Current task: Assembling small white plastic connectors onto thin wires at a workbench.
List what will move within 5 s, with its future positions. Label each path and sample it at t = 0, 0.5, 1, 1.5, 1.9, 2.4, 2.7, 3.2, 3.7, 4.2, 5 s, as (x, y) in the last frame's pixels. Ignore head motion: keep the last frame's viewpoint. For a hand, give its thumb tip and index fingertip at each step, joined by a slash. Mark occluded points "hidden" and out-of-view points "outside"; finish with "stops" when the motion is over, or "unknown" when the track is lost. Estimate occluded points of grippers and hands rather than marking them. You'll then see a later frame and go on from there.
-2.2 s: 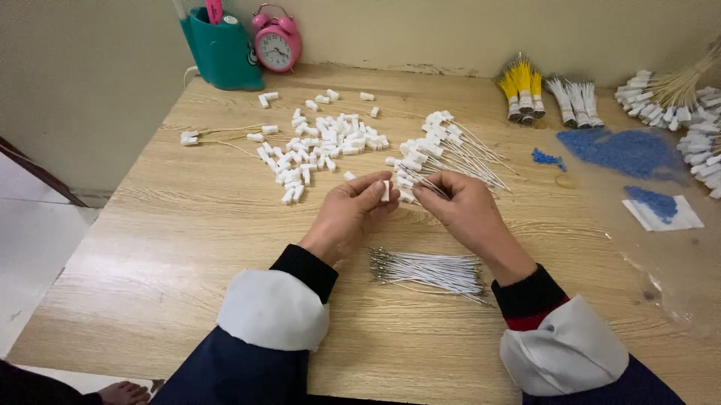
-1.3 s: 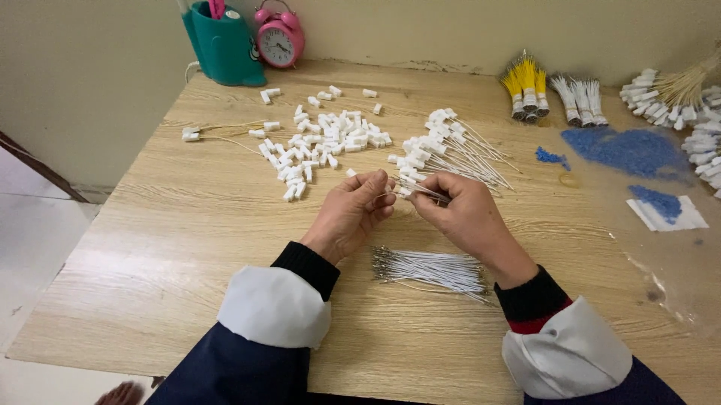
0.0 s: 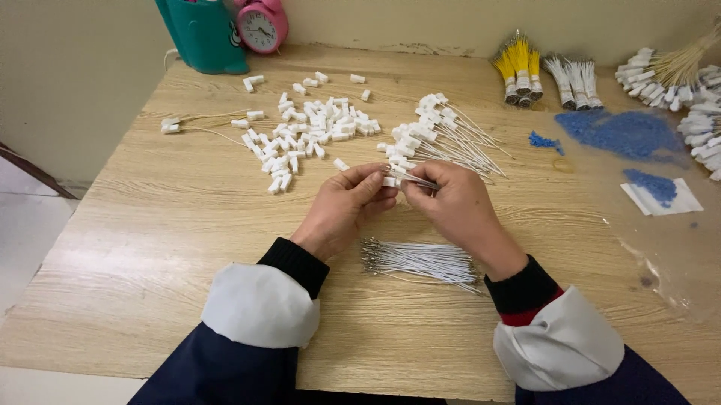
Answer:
small bunch of thin white wires: (420, 181) (419, 182) (421, 180) (420, 171) (416, 178) (418, 174) (418, 172) (433, 173) stops
white plastic connector: (340, 164) (340, 164) hidden hidden hidden hidden hidden (384, 176) (383, 176) (383, 174) (389, 179)
left hand: (380, 172)/(387, 167) (380, 173)/(385, 171) (369, 165)/(372, 156) (346, 172)/(350, 166) (390, 177)/(391, 168) (397, 182)/(398, 175) (394, 180)/(395, 178) (382, 179)/(389, 162) (374, 168)/(381, 162) (383, 182)/(386, 161) (379, 179)/(391, 168)
right hand: (403, 189)/(404, 186) (403, 189)/(403, 187) (409, 185)/(408, 184) (418, 177)/(408, 176) (407, 179)/(400, 186) (411, 179)/(406, 185) (412, 174)/(406, 183) (415, 180)/(414, 178) (414, 180)/(409, 179) (418, 178)/(414, 183) (423, 186)/(421, 188)

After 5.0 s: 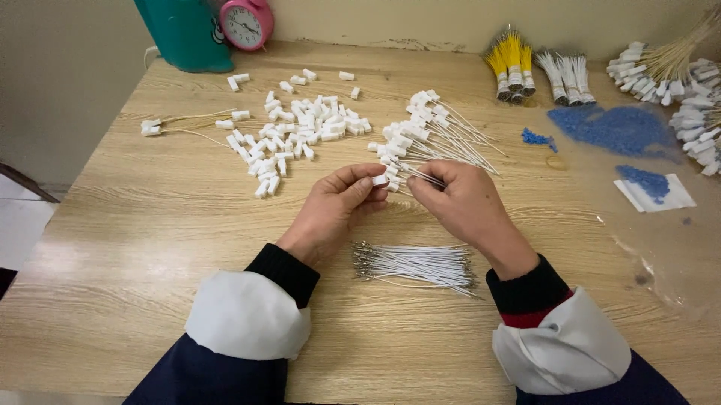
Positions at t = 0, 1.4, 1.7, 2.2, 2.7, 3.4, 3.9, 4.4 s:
small bunch of thin white wires: (425, 177) (416, 183) (413, 182) (425, 165) (416, 177) (405, 183) (422, 177) (424, 172)
left hand: (370, 180)/(382, 169) (377, 183)/(383, 174) (378, 182)/(382, 173) (314, 167)/(312, 167) (315, 179)/(324, 171) (384, 183)/(384, 177) (380, 186)/(379, 173) (366, 174)/(376, 163)
right hand: (414, 187)/(412, 189) (404, 190)/(400, 191) (401, 187)/(396, 188) (416, 169)/(415, 163) (410, 181)/(405, 183) (398, 188)/(395, 186) (404, 186)/(406, 180) (407, 180)/(406, 174)

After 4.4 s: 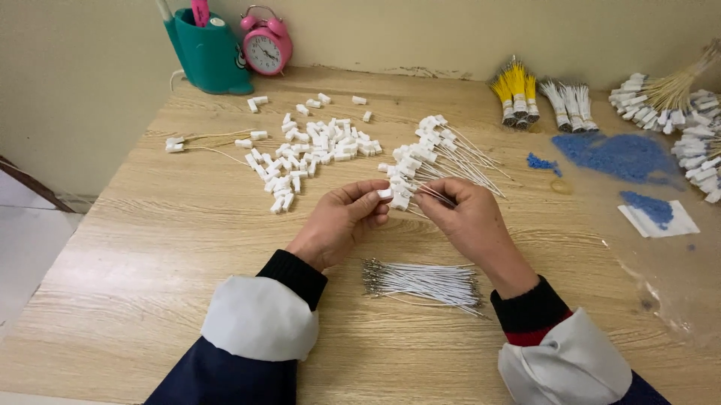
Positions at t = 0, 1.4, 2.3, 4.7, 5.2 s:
small bunch of thin white wires: (434, 195) (424, 201) (424, 189) hidden (395, 218)
left hand: (378, 194)/(387, 185) (387, 201)/(394, 192) (322, 196)/(328, 183) (174, 330)/(171, 308) (340, 227)/(339, 210)
right hand: (417, 202)/(416, 196) (411, 208)/(406, 203) (416, 193)/(413, 190) (249, 365)/(256, 362) (386, 227)/(383, 223)

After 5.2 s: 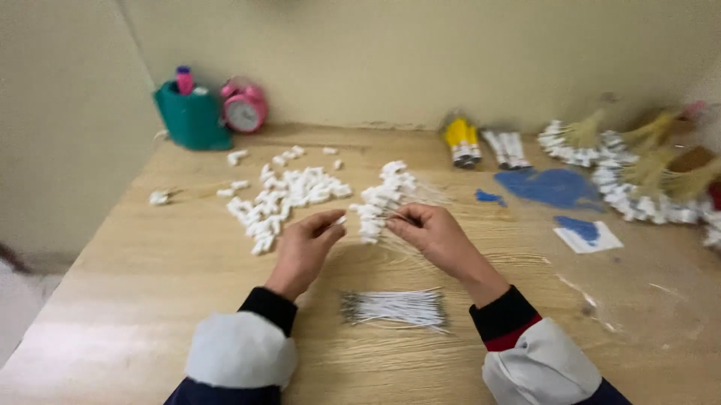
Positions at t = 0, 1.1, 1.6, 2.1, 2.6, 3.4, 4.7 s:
small bunch of thin white wires: (401, 217) (431, 188) (429, 189) (428, 194) (426, 192) (419, 195) (417, 186)
white plastic connector: (340, 220) (386, 186) (388, 190) (388, 191) (392, 192) (396, 196) (392, 217)
left hand: (345, 226)/(343, 210) (383, 187)/(385, 174) (383, 193)/(385, 176) (385, 195)/(386, 177) (389, 197)/(390, 181) (391, 198)/(393, 188) (333, 201)/(327, 186)
right hand: (392, 227)/(389, 223) (422, 190)/(420, 191) (420, 193)/(419, 193) (419, 196)/(417, 195) (416, 195)/(416, 196) (411, 198)/(410, 197) (416, 192)/(406, 187)

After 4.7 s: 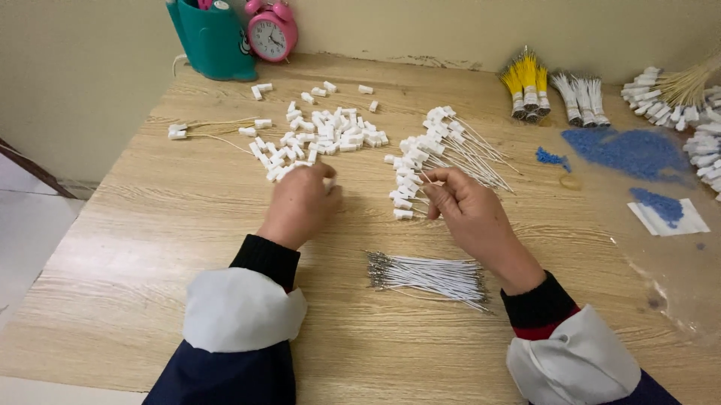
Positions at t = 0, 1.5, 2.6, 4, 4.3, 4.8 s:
small bunch of thin white wires: (430, 182) (427, 200) (422, 203) hidden hidden hidden
pile of white wires with connectors: (444, 152) (444, 152) (444, 152) (439, 151) (440, 134) (446, 142)
left hand: (341, 195)/(334, 179) (383, 170)/(385, 182) (396, 177)/(388, 193) (378, 182)/(370, 173) (370, 181)/(367, 172) (378, 188)/(377, 179)
right hand: (429, 188)/(418, 182) (419, 200)/(416, 199) (414, 203)/(416, 205) (421, 205)/(424, 202) (429, 176)/(433, 167) (409, 278)/(423, 266)

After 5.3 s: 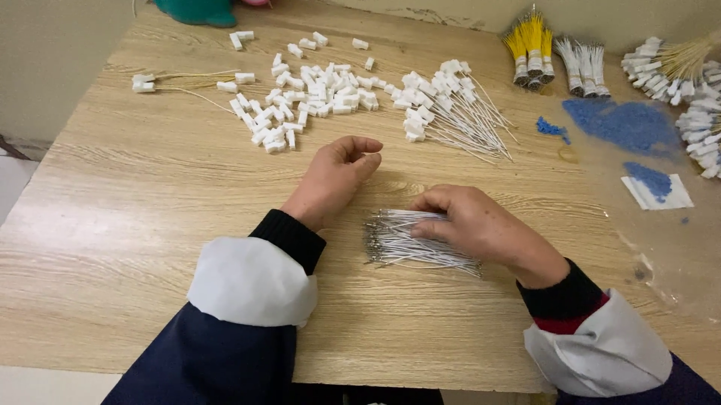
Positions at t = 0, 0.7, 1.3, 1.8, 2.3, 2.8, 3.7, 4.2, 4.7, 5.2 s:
white plastic connector: hidden hidden hidden hidden hidden hidden (367, 146) (377, 147) (374, 147) (384, 145)
bunch of metal-tipped white wires: (415, 217) (426, 187) (434, 187) (485, 138) (424, 162) (424, 149) (435, 149) (438, 146) stops
left hand: (380, 157)/(380, 148) (404, 147)/(402, 166) (402, 200)/(394, 184) (416, 242)/(407, 232) (360, 100)/(389, 116) (361, 109)/(378, 121) (371, 149)/(372, 121) (374, 139)/(378, 123) (380, 155)/(386, 132) (379, 147)/(384, 137)
right hand: (411, 232)/(411, 218) (432, 191)/(424, 202) (422, 197)/(426, 208) (472, 145)/(464, 160) (422, 170)/(415, 189) (410, 156)/(408, 173) (418, 159)/(416, 163) (420, 155)/(419, 159) (423, 155)/(423, 159) (425, 152)/(426, 152)

